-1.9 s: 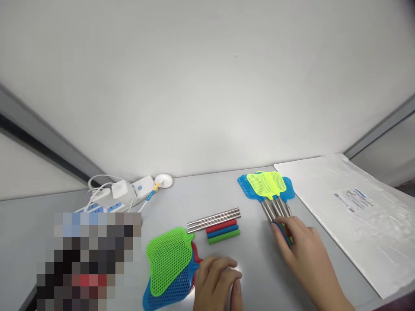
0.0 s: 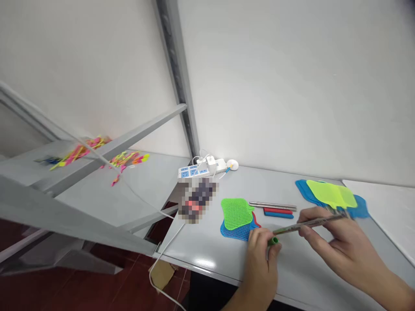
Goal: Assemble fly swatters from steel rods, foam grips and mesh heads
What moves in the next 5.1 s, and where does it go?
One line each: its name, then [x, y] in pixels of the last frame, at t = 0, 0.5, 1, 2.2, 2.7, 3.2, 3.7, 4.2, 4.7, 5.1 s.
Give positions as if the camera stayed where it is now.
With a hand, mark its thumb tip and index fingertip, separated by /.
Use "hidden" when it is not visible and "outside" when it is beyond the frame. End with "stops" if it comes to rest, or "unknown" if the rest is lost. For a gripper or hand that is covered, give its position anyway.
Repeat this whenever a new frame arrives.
green foam grip: [272, 241] [274, 244] [282, 252] [266, 270] [241, 271] [220, 271] [250, 285] [258, 289] [272, 297] [286, 304]
telescopic steel rod: [308, 224] [319, 230] [326, 239] [282, 247] [208, 248] [219, 249] [262, 257] [272, 260] [295, 263] [305, 266]
green mesh swatter head: [237, 213] [237, 213] [237, 213] [237, 213] [235, 213] [237, 217] [291, 206] [311, 212] [317, 209] [326, 213]
left hand: [275, 244]/[280, 246] [282, 245]/[287, 247] [292, 253]/[297, 248] [282, 260]/[280, 274] [213, 262]/[226, 269] [224, 264]/[236, 272] [263, 276]/[264, 274] [273, 281]/[275, 279] [294, 279]/[310, 303] [299, 277]/outside
right hand: [303, 227]/[301, 227] [316, 230]/[316, 236] [321, 247]/[319, 245] [275, 227]/[265, 226] [237, 231]/[229, 195] [237, 217]/[237, 214] [299, 206]/[288, 202] [318, 214]/[306, 207] [320, 210]/[311, 211] [320, 221]/[315, 226]

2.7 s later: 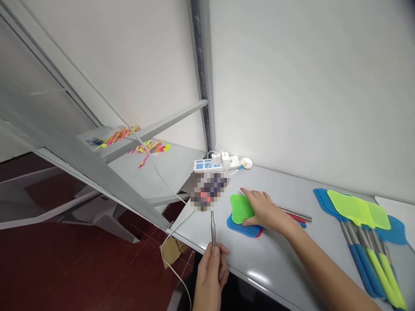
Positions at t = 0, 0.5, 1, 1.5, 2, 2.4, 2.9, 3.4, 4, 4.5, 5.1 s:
green foam grip: [243, 259] [221, 255] [250, 274] [258, 279] [273, 288] [288, 298] [272, 256] [262, 229] [224, 215] [242, 227] [227, 226]
telescopic steel rod: [213, 232] [223, 236] [264, 251] [274, 256] [297, 262] [307, 266] [310, 267] [297, 236] [286, 231] [329, 265] [374, 263]
green mesh swatter head: [243, 208] [245, 211] [301, 208] [321, 217] [328, 215] [336, 220] [352, 229] [360, 253] [414, 264] outside outside
left hand: [216, 244]/[227, 254] [226, 249]/[236, 259] [262, 267]/[264, 268] [272, 274]/[274, 274] [294, 276]/[308, 303] [299, 274]/outside [308, 274]/[314, 284] [244, 226]/[281, 229] [254, 221]/[257, 222] [269, 235]/[278, 242] [251, 228]/[261, 231]
right hand: [243, 224]/[239, 190] [244, 210]/[245, 208] [310, 209]/[300, 204] [331, 219]/[319, 212] [335, 217]/[325, 217] [332, 226]/[326, 232] [331, 246]/[327, 257] [320, 239]/[314, 255] [356, 246]/[349, 248] [317, 255]/[304, 254] [343, 247]/[329, 247]

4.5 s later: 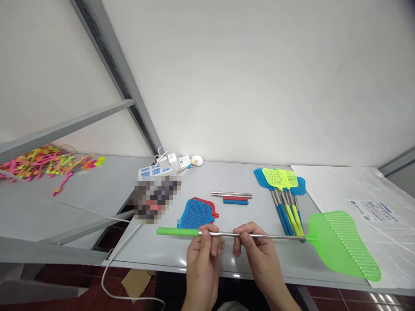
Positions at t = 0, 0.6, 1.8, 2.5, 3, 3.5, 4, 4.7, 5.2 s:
green foam grip: [178, 232] [159, 238] [151, 243] [188, 241] [182, 241] [182, 239] [172, 241] [181, 238] [198, 227]
telescopic steel rod: [250, 236] [272, 222] [278, 224] [289, 217] [282, 220] [267, 228] [236, 221] [213, 228] [230, 217]
green mesh swatter head: [341, 244] [375, 209] hidden [368, 197] [371, 200] [354, 217] [301, 200] [266, 214] [275, 205]
left hand: [203, 230]/[215, 232] [184, 230]/[196, 228] [139, 236]/[154, 238] [172, 234]/[189, 239] [168, 234]/[185, 237] [171, 233]/[187, 238] [163, 235]/[178, 239] [169, 231]/[184, 233] [194, 222]/[208, 219]
right hand: [242, 231]/[236, 234] [259, 217]/[252, 220] [300, 213]/[291, 219] [247, 223]/[235, 224] [243, 226]/[234, 216] [224, 239]/[223, 233] [240, 219]/[237, 220] [250, 210]/[241, 212] [243, 215]/[233, 210]

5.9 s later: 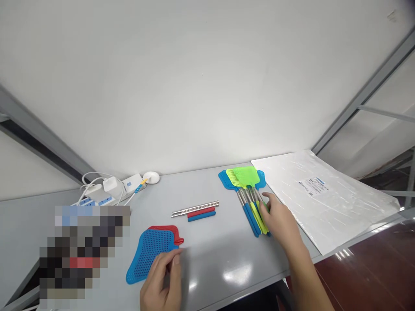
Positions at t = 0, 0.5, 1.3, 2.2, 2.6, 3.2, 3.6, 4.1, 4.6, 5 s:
blue foam grip: [202, 216] [202, 216] [202, 216] [202, 216] [205, 225] [197, 258] [187, 281] outside outside outside
telescopic steel rod: [195, 210] [195, 210] [196, 212] [212, 188] [248, 203] [249, 221] [235, 238] [198, 282] outside [145, 305]
left hand: [177, 259]/[181, 254] [176, 261]/[183, 257] [179, 264]/[186, 260] [192, 247]/[195, 238] [196, 238]/[196, 231] [198, 259]/[198, 255] [194, 280]/[194, 272] outside/[182, 308] outside/[118, 307] outside
right hand: [263, 202]/[263, 195] [256, 203]/[255, 202] [211, 211]/[209, 210] [208, 194]/[210, 189] [246, 203]/[248, 203] [250, 220]/[249, 217] [235, 238]/[235, 233] [194, 272]/[186, 280] [168, 253]/[163, 307] [118, 282]/outside

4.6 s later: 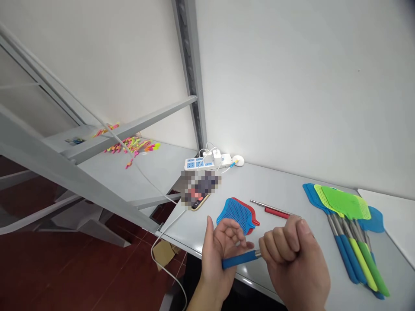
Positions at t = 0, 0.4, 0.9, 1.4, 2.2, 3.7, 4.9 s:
blue foam grip: [239, 259] [227, 262] [197, 255] [199, 257] [253, 237] [251, 262] outside
telescopic steel rod: [266, 251] [258, 239] [204, 230] [206, 235] [269, 226] [305, 270] outside
blue mesh swatter head: [236, 214] [236, 214] [230, 216] [232, 215] [336, 214] [394, 290] hidden
left hand: [211, 215]/[235, 227] [204, 221]/[225, 235] [199, 246]/[205, 249] [200, 251]/[204, 253] [253, 236]/[256, 241] [233, 265]/[253, 256] outside
right hand: [300, 217]/[294, 251] [263, 213]/[259, 244] [224, 226]/[230, 200] [229, 229]/[232, 196] [350, 214]/[343, 222] [336, 279]/[322, 275] unknown

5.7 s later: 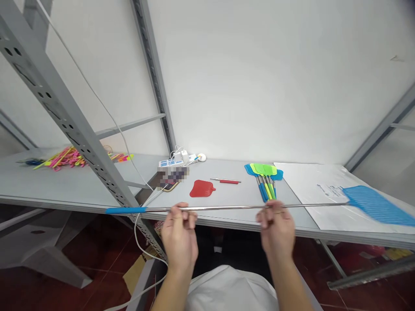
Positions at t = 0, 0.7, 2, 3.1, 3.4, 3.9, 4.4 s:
blue foam grip: [126, 210] [137, 209] [170, 210] [163, 208] [167, 218] [161, 216] [185, 227]
telescopic steel rod: [246, 206] [259, 202] [261, 205] [218, 201] [220, 208] [210, 209] [239, 214]
blue mesh swatter head: [379, 206] [387, 198] [367, 199] [282, 193] [282, 197] [279, 199] [309, 197]
left hand: [178, 205]/[186, 205] [158, 202]/[169, 203] [179, 203]/[188, 204] [167, 198]/[177, 203] [159, 203]/[165, 218] [155, 203]/[160, 218] [149, 201]/[160, 203]
right hand: [277, 201]/[270, 205] [303, 193]/[297, 197] [267, 199]/[258, 196] [289, 194]/[286, 192] [288, 199]/[285, 196] [274, 203]/[276, 198] [284, 201]/[274, 203]

